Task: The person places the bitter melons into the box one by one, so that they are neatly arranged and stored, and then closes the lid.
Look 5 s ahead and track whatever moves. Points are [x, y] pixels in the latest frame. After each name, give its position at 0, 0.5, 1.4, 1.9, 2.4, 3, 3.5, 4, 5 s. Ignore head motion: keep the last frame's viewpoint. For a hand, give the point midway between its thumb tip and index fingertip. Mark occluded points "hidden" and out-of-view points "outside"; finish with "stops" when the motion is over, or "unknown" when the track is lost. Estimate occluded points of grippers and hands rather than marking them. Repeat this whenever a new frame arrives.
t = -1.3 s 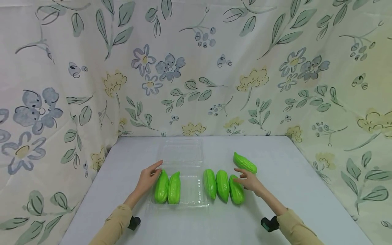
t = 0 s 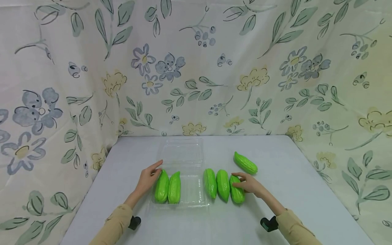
green bitter melon: [237, 190] [237, 190] [237, 190] [237, 187] [237, 180] [233, 175] [226, 177] [218, 179] [204, 181]
right hand: [233, 181] [233, 181] [234, 181] [234, 178] [235, 170] [233, 165] [226, 167] [219, 169] [206, 171]

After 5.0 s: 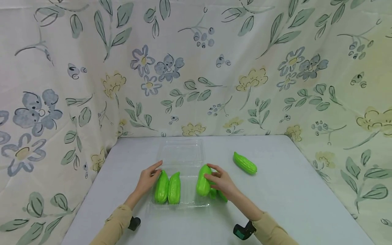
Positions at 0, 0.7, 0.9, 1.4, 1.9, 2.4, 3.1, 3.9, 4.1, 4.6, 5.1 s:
green bitter melon: [204, 181] [196, 183] [194, 184] [191, 186] [190, 186] [188, 187] [187, 189] stops
right hand: [205, 171] [197, 173] [195, 174] [191, 176] [190, 176] [187, 178] [185, 180] stops

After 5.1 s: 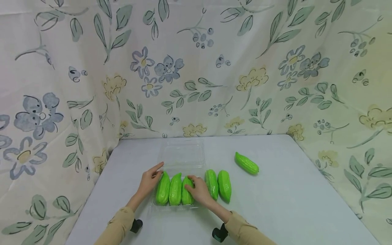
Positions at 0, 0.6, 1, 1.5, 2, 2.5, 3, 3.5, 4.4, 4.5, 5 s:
right hand: [185, 182] [185, 182] [185, 183] [191, 181] [203, 179] [217, 176] [223, 170] [225, 171] [221, 176] stops

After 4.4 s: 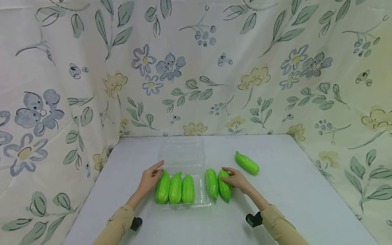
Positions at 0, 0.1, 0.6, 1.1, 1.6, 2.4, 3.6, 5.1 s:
green bitter melon: [224, 186] [224, 186] [224, 185] [224, 186] [226, 187] [228, 178] [229, 168] [212, 175]
right hand: [222, 175] [222, 175] [222, 175] [223, 176] [227, 176] [229, 167] [232, 158] [214, 163]

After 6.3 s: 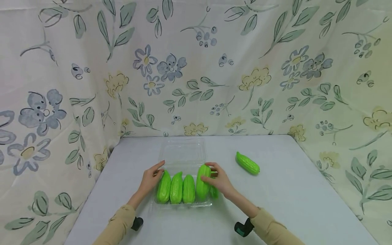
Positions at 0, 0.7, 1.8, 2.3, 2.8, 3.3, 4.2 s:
right hand: [203, 172] [198, 177] [201, 176] [205, 176] [213, 173] [217, 172] [217, 172]

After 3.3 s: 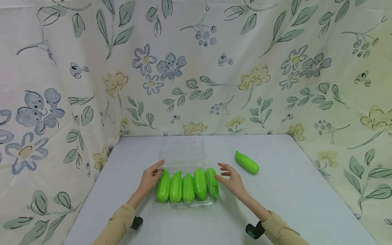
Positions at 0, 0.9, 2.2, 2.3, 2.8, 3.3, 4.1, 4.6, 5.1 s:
green bitter melon: [212, 183] [212, 183] [212, 184] [212, 184] [213, 183] [219, 179] [219, 175] [215, 174] [209, 176]

